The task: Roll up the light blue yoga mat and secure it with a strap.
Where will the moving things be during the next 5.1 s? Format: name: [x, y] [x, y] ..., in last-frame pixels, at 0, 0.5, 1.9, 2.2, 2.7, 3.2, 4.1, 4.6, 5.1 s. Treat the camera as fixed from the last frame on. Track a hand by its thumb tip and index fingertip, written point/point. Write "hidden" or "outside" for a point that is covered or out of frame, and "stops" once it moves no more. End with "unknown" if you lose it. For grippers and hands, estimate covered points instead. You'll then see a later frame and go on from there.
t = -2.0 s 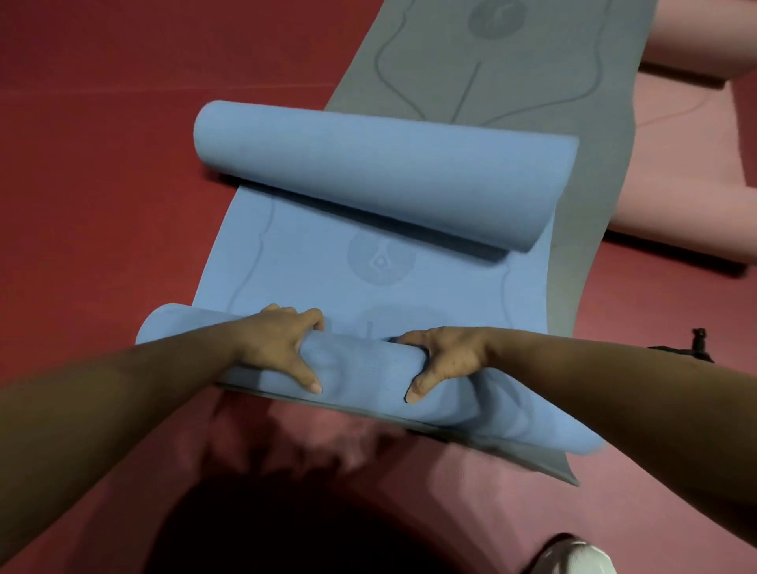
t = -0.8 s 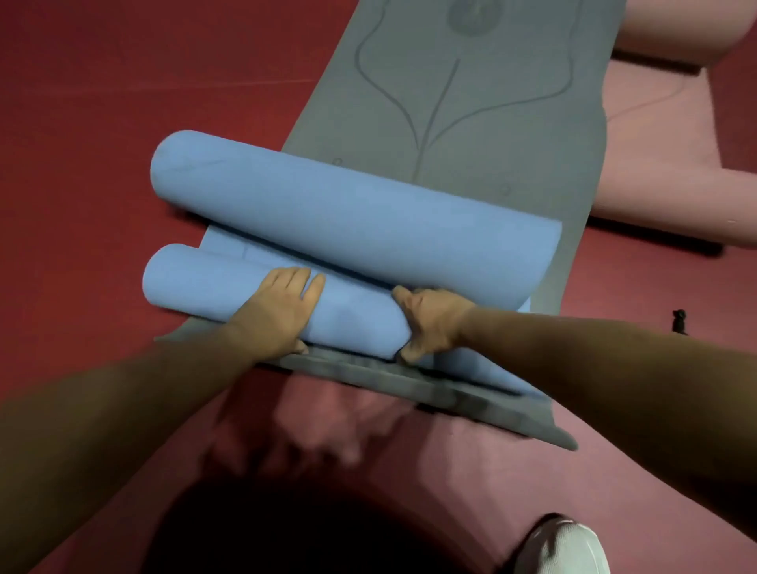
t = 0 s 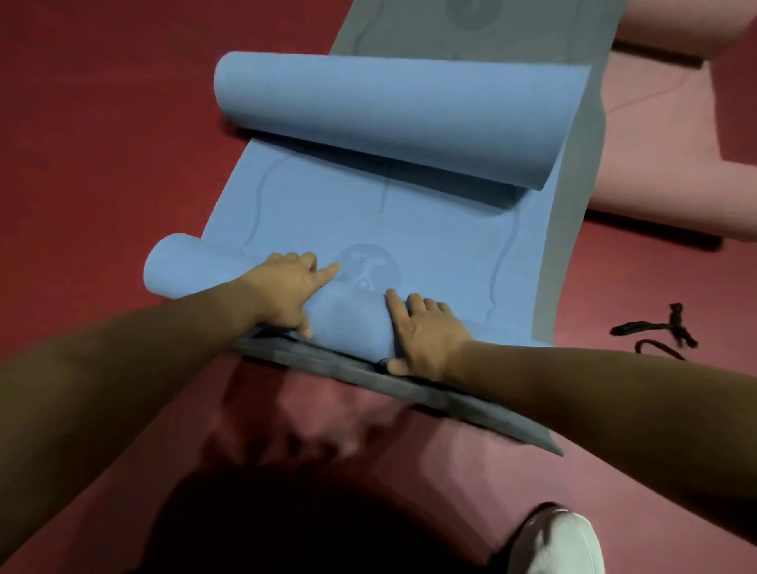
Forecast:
light blue yoga mat: [373, 249] [363, 296] [376, 239] [374, 246] [378, 288] [381, 265] [373, 284] [383, 242] [375, 272]
left hand: [313, 334]/[336, 262] [313, 356]/[337, 300] [307, 352]/[327, 263] [324, 317]/[353, 254] [323, 368]/[348, 296] [328, 288]/[339, 278] [337, 354]/[360, 294] [343, 313]/[349, 239] [335, 331]/[351, 264]
right hand: [383, 361]/[392, 288] [402, 379]/[390, 322] [399, 327]/[416, 250] [410, 347]/[404, 275] [427, 334]/[418, 306] [402, 337]/[416, 274] [435, 365]/[413, 292] [420, 291]/[433, 255] [435, 349]/[426, 283]

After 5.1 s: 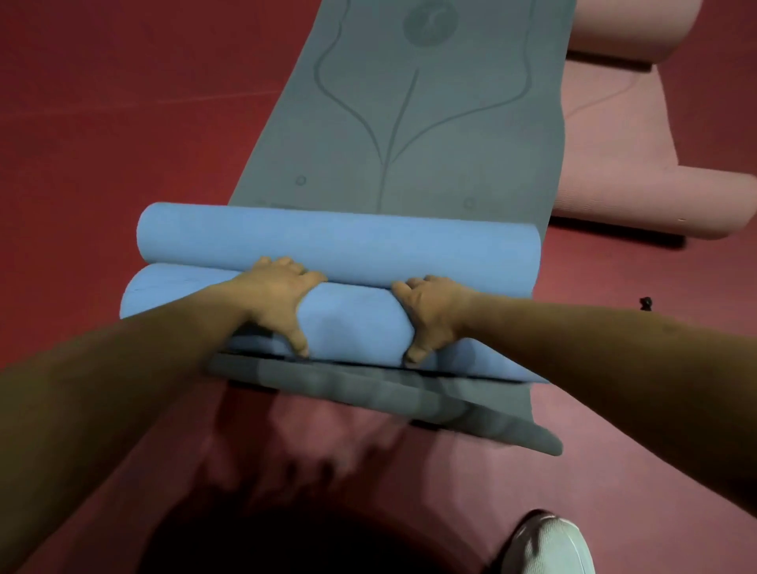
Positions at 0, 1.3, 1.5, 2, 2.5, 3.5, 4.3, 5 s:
light blue yoga mat: [345, 290] [346, 288] [350, 268] [354, 258] [359, 259] [350, 281] [363, 266] [372, 267]
left hand: [307, 354]/[322, 283] [309, 361]/[327, 269] [310, 316]/[297, 255] [314, 329]/[305, 251] [333, 234]/[302, 200] [304, 338]/[310, 252] [329, 302]/[333, 238] [327, 325]/[331, 252]
right hand: [410, 364]/[398, 297] [391, 355]/[393, 290] [399, 280]/[410, 259] [387, 289]/[407, 224] [403, 323]/[398, 251] [385, 360]/[384, 277] [421, 208]/[455, 189] [452, 229]/[480, 171]

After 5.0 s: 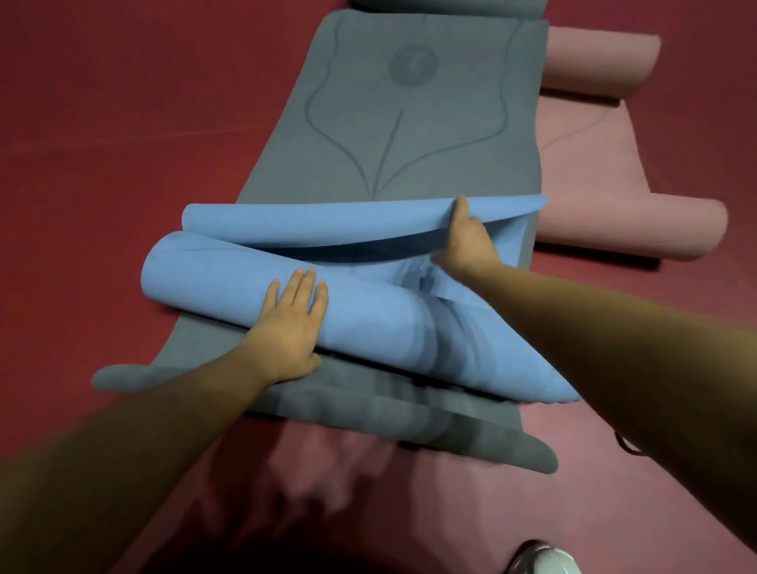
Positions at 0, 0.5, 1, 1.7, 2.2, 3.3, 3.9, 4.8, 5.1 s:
light blue yoga mat: [361, 296] [362, 294] [361, 292] [361, 283] [357, 289] [340, 291] [355, 300] [337, 260] [292, 228]
left hand: [316, 354]/[320, 282] [320, 360]/[321, 285] [316, 320]/[319, 277] [302, 235]/[291, 233] [257, 280]/[254, 286] [364, 340]/[399, 257] [417, 334]/[405, 282] [409, 291]/[374, 187] [376, 270]/[308, 153]
right hand: [437, 257]/[462, 202] [443, 190]/[442, 189] [404, 322]/[410, 317] [385, 330]/[410, 283] [423, 316]/[419, 303] [441, 345]/[468, 280] [491, 325]/[551, 319] [502, 228]/[560, 167] [445, 138]/[528, 63]

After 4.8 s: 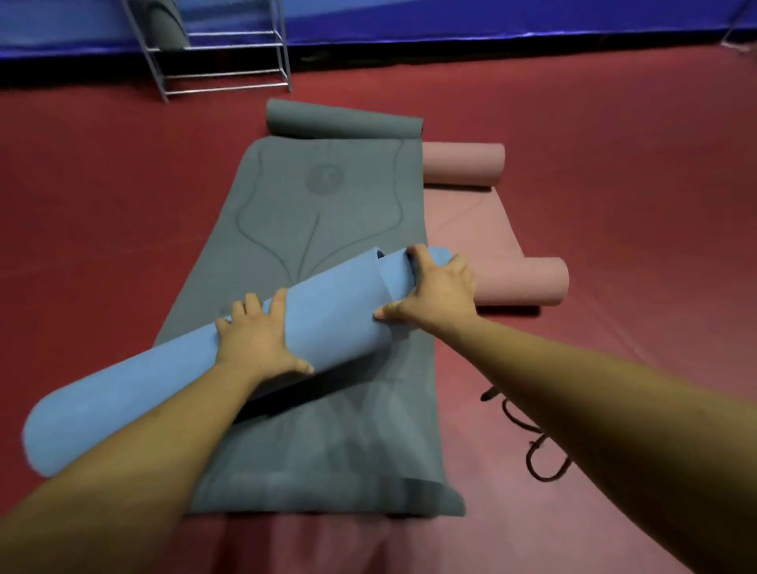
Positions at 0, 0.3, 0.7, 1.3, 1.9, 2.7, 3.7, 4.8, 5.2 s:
light blue yoga mat: [248, 355] [200, 340] [76, 270] [186, 309] [201, 321] [288, 283] [347, 276] [365, 274] [360, 275]
left hand: [316, 370]/[280, 289] [279, 358]/[216, 277] [169, 323]/[54, 259] [278, 315]/[131, 280] [267, 317]/[131, 235] [331, 262]/[202, 172] [409, 192]/[253, 60] [412, 174]/[326, 31] [384, 164]/[271, 52]
right hand: [372, 312]/[409, 261] [298, 268]/[351, 214] [60, 188]/[106, 57] outside outside outside outside outside/[420, 51] outside/[415, 14]

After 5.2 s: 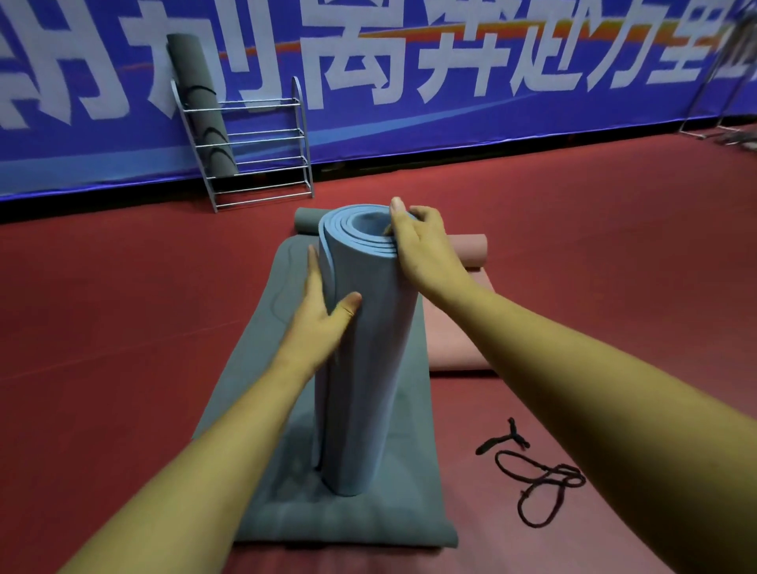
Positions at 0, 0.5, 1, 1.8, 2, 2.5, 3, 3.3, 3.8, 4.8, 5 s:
light blue yoga mat: [361, 355] [379, 346] [490, 351] [485, 355] [445, 354] [388, 355] [371, 356] [369, 357] [379, 367] [381, 376] [378, 377]
black loop strap: [548, 491] [548, 491] [553, 481] [537, 444] [557, 398] [441, 309] [411, 328] [406, 318] [438, 323] [437, 300] [431, 305]
left hand: [371, 298]/[316, 245] [416, 306]/[341, 241] [549, 348]/[505, 260] [550, 347]/[511, 262] [502, 324]/[449, 243] [434, 316]/[366, 243] [398, 263]/[366, 222] [415, 304]/[348, 229] [420, 316]/[361, 243] [418, 337]/[389, 267] [403, 349]/[373, 280]
right hand: [396, 204]/[384, 227] [479, 231]/[455, 253] [524, 471]/[536, 479] [534, 405]/[542, 415] [526, 362]/[532, 369] [442, 217]/[443, 232] [399, 227]/[402, 240] [377, 243]/[372, 250] [363, 246]/[364, 244] [355, 233]/[371, 229] [373, 229]/[387, 229]

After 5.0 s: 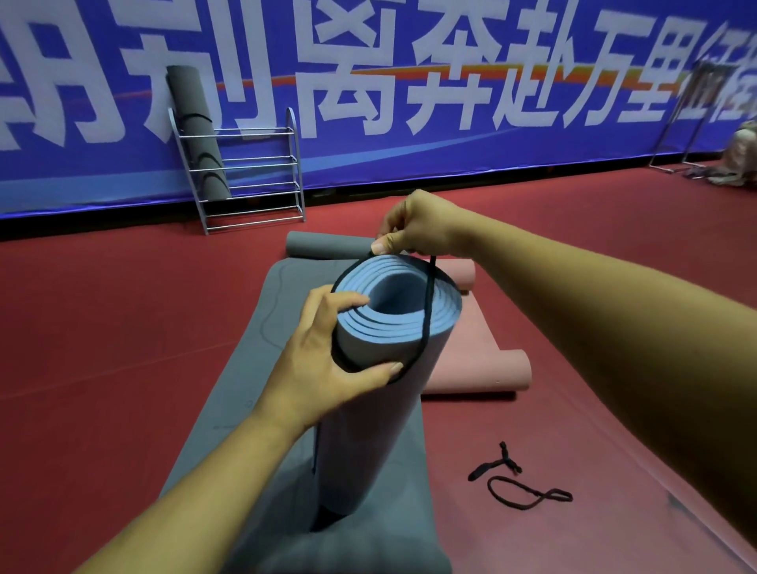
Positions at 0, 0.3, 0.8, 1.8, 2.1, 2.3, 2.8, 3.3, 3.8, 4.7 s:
light blue yoga mat: [373, 396] [368, 402] [353, 384] [356, 375] [354, 370] [354, 370] [354, 370] [354, 370] [354, 370] [315, 309]
black loop strap: [426, 322] [420, 331] [383, 311] [367, 341] [360, 340] [350, 340] [355, 368] [355, 393] [354, 407] [321, 331]
left hand: [398, 367]/[369, 299] [385, 377]/[357, 312] [347, 349]/[314, 289] [351, 319]/[301, 284] [323, 300]/[309, 299] [298, 302]/[302, 310] [301, 345]/[308, 356] [303, 379]/[303, 389] [301, 397]/[303, 404] [309, 312]/[304, 301]
right hand: [368, 251]/[381, 251] [398, 271]/[397, 282] [417, 282]/[401, 282] [406, 307]/[405, 308] [402, 303]/[405, 309] [402, 308]/[400, 313] [409, 350]/[419, 354] [414, 376]/[413, 378] [410, 390]/[408, 397] [325, 323]/[337, 302]

